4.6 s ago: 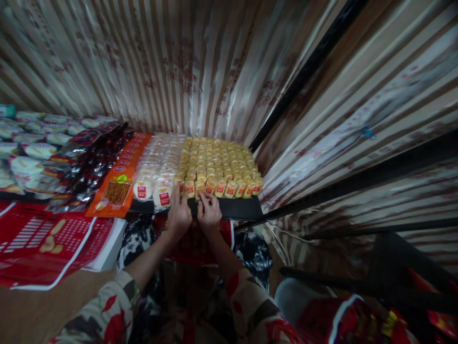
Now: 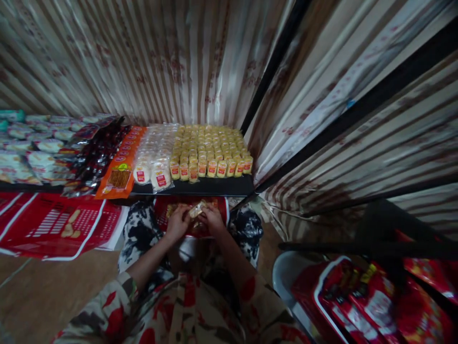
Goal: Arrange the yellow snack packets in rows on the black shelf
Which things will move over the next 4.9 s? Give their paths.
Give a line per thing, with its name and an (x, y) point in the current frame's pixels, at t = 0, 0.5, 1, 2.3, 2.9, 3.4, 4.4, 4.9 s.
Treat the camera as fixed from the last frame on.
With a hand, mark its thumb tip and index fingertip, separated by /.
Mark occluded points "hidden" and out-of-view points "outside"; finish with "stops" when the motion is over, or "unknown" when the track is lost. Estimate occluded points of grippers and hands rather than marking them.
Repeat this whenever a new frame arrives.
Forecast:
yellow snack packet with red label: (196, 210) (198, 210) (193, 202) (207, 175) (206, 174) (223, 175) (250, 168) (252, 168)
left hand: (187, 217)/(191, 209) (194, 221)/(196, 209) (188, 208)/(189, 211) (202, 186)/(203, 179) (201, 187)/(205, 181) (215, 187)/(215, 175) (250, 171)/(251, 165) (252, 171)/(254, 162)
right hand: (200, 206)/(202, 206) (203, 204)/(206, 202) (202, 203)/(204, 201) (207, 180)/(210, 175) (205, 181)/(209, 172) (221, 182)/(228, 175) (243, 190)/(250, 177) (241, 185)/(250, 175)

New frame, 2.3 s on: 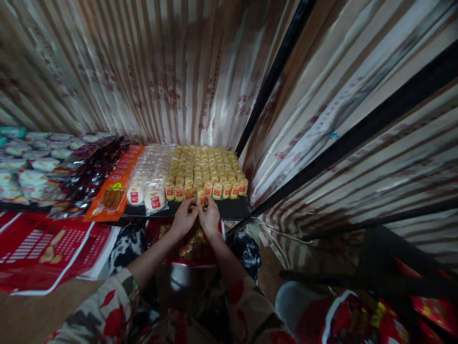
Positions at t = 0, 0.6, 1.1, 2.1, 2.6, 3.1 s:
yellow snack packet with red label: (201, 197) (200, 195) (218, 197) (245, 190) stops
left hand: (196, 208)/(197, 201) (195, 209)/(199, 203) (209, 210)/(209, 198) (244, 193)/(245, 187) (246, 193)/(248, 185) (245, 205)/(248, 203)
right hand: (201, 203)/(205, 196) (200, 202)/(203, 194) (215, 204)/(222, 197) (237, 213)/(245, 200) (235, 208)/(245, 197) (236, 208)/(237, 198)

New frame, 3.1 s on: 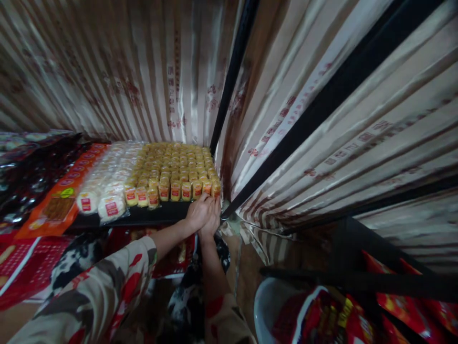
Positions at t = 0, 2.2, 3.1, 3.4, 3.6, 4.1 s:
yellow snack packet with red label: hidden hidden (167, 232) (185, 211) (201, 198) (209, 193)

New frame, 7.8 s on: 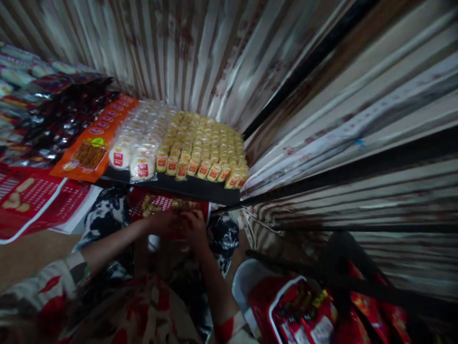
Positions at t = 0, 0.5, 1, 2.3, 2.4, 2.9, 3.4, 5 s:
yellow snack packet with red label: hidden (191, 218) (220, 188) (225, 177) stops
left hand: (179, 232)/(183, 230) (186, 219)/(192, 216) (221, 186)/(224, 180) stops
right hand: (187, 219)/(180, 214) (192, 226)/(193, 216) (220, 203)/(225, 188) (218, 193)/(222, 182) (219, 193)/(221, 183) (202, 213)/(196, 205) (177, 212)/(174, 211) (183, 207)/(179, 205)

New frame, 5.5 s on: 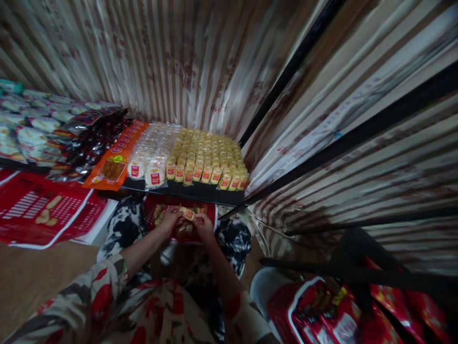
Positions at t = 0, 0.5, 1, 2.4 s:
yellow snack packet with red label: (188, 214) (195, 200) (211, 181) (217, 179)
left hand: (183, 214)/(181, 209) (192, 203)/(193, 194) (209, 183)/(212, 175) (214, 180)/(216, 173)
right hand: (195, 219)/(194, 218) (201, 214)/(200, 207) (215, 198)/(214, 187) (217, 195)/(217, 183)

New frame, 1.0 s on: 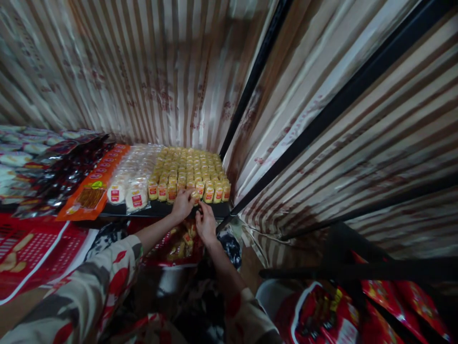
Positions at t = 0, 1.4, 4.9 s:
right hand: (199, 213)/(198, 202) (201, 209)/(201, 197) (182, 234)/(181, 239)

